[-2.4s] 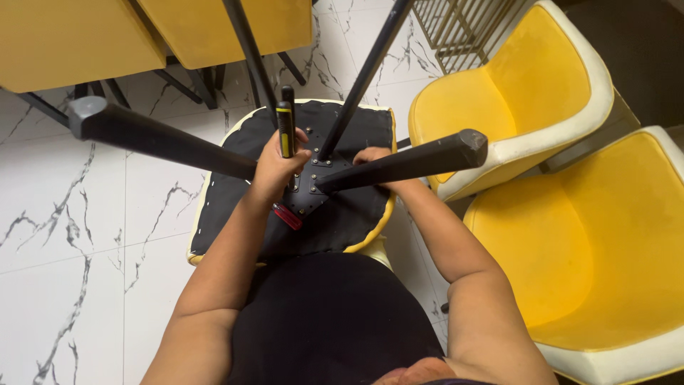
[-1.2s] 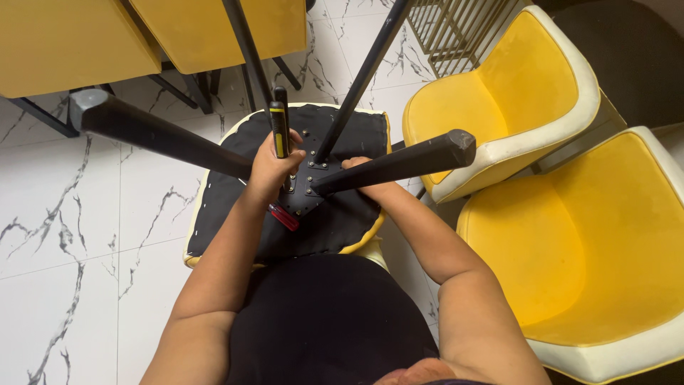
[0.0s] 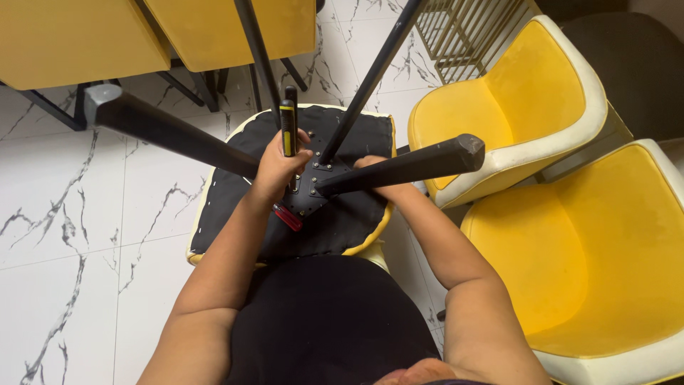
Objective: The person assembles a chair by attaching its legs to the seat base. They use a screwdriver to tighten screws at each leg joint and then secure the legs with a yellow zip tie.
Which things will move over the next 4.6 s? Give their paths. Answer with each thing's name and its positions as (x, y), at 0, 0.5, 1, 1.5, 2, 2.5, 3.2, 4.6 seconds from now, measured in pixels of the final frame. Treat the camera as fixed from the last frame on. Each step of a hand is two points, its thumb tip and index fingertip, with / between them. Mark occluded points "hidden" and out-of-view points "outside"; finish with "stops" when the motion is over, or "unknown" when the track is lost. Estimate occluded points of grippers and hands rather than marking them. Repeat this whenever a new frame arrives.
yellow chair with black underside and four black legs: (303, 183) (303, 183) (303, 183) (295, 178) (292, 173) stops
black and yellow pliers: (289, 128) (292, 128) (339, 116) (318, 129) (310, 136) (326, 113) (298, 106) (289, 105)
red-handled screwdriver: (282, 213) (282, 213) (282, 213) (271, 221) (262, 228) (255, 234) (257, 224) (257, 224)
left hand: (311, 154)/(307, 141) (312, 155)/(307, 140) (338, 144)/(330, 118) (291, 209)/(299, 171) (279, 208)/(274, 209) (266, 203)/(263, 199) (270, 140)/(273, 138) (291, 123)/(289, 102)
right hand: (359, 171)/(355, 169) (355, 173)/(351, 172) (354, 135)/(360, 88) (318, 109)/(311, 88) (312, 122)/(305, 115) (352, 95)/(343, 90) (294, 94)/(292, 77) (288, 99)/(283, 75)

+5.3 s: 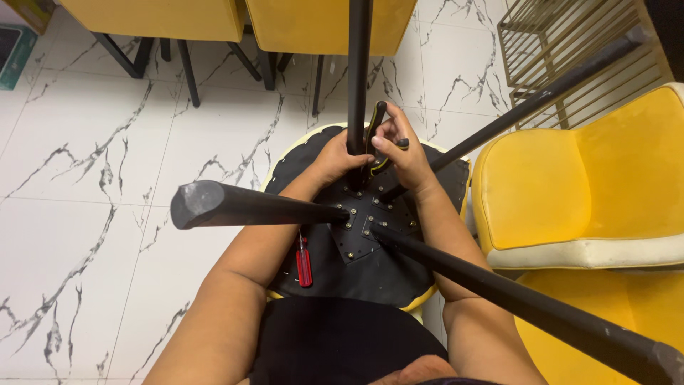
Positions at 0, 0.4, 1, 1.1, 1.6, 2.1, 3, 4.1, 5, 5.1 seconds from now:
black and yellow pliers: (378, 148) (377, 149) (378, 154) (376, 154) (377, 161) (376, 153) (391, 150) (380, 153) stops
left hand: (373, 161)/(372, 135) (373, 160)/(369, 134) (372, 161)/(367, 149) (371, 164)/(367, 146) (369, 167)/(366, 156) (368, 161)/(368, 141) (371, 163)/(368, 147) (372, 162)/(366, 143) (370, 160)/(367, 135) (370, 160)/(366, 134)
right hand: (377, 141)/(379, 104) (380, 130)/(377, 92) (386, 141)/(383, 107) (388, 143)/(375, 107) (388, 150)/(382, 117) (386, 143)/(374, 107) (409, 138)/(401, 105) (387, 143)/(375, 125) stops

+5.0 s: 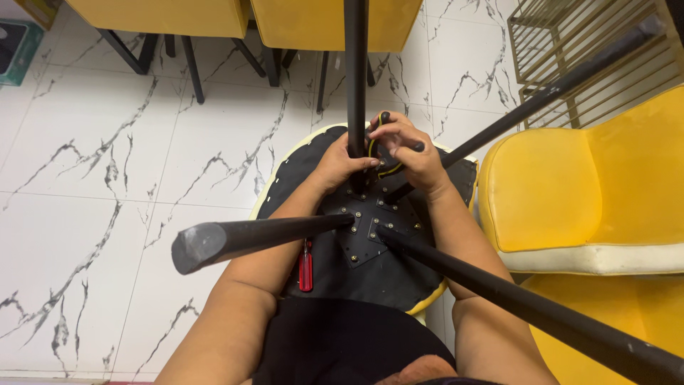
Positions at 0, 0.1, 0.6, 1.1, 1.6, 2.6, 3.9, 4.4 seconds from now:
left hand: (376, 162)/(372, 135) (376, 162)/(372, 135) (377, 165)/(368, 149) (375, 166)/(370, 147) (374, 167)/(367, 146) (376, 169)/(368, 150) (378, 169)/(367, 149) (377, 167)/(370, 137)
right hand: (398, 155)/(377, 137) (397, 149)/(381, 133) (400, 157)/(389, 137) (403, 151)/(384, 121) (401, 152)/(381, 125) (401, 149)/(386, 124) (400, 154)/(381, 132) (395, 150)/(371, 132)

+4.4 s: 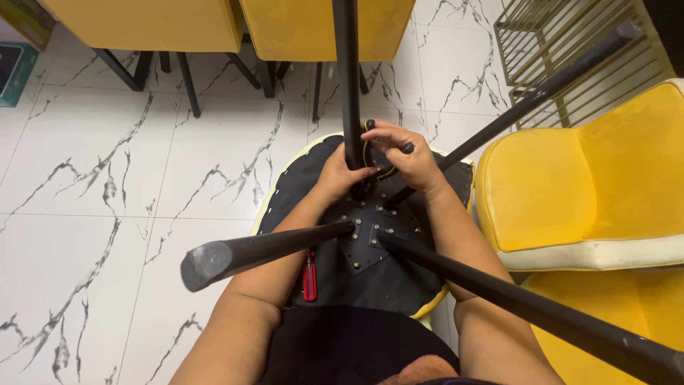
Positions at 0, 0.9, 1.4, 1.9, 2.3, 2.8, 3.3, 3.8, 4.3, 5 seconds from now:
black and yellow pliers: (375, 164) (376, 162) (380, 161) (378, 163) (392, 171) (379, 167) (381, 167) (395, 173) (362, 180) (369, 183)
left hand: (375, 171)/(367, 142) (375, 169)/(367, 142) (375, 170)/(366, 149) (375, 172)/(368, 145) (375, 172)/(364, 156) (375, 174)/(371, 150) (378, 171)/(367, 157) (362, 170)/(361, 134) (346, 185)/(351, 164) (359, 180)/(356, 164)
right hand: (392, 154)/(369, 137) (392, 156)/(367, 136) (393, 155)/(373, 130) (390, 156)/(377, 153) (401, 157)/(391, 138) (390, 162)/(370, 134) (392, 159)/(377, 137) (415, 174)/(400, 144) (378, 175)/(349, 157) (380, 180)/(357, 163)

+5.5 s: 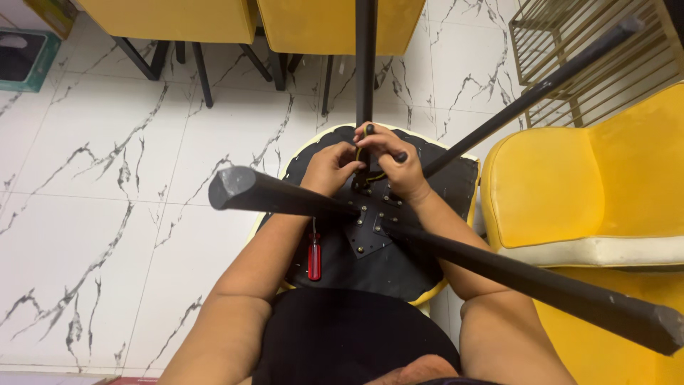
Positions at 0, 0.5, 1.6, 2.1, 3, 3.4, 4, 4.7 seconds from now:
black and yellow pliers: (370, 167) (371, 162) (384, 166) (382, 161) (382, 154) (373, 163) (381, 158) (385, 161)
left hand: (362, 164)/(356, 153) (363, 163)/(363, 148) (369, 168)/(370, 149) (371, 170)/(371, 153) (370, 172)/(365, 163) (369, 146)/(366, 145) (364, 115)/(373, 131) (398, 135)/(402, 105)
right hand: (382, 159)/(362, 145) (381, 158)/(360, 134) (393, 161)/(383, 140) (399, 157)/(372, 143) (395, 142)/(389, 132) (396, 123)/(394, 146) (409, 137)/(388, 117) (404, 157)/(375, 117)

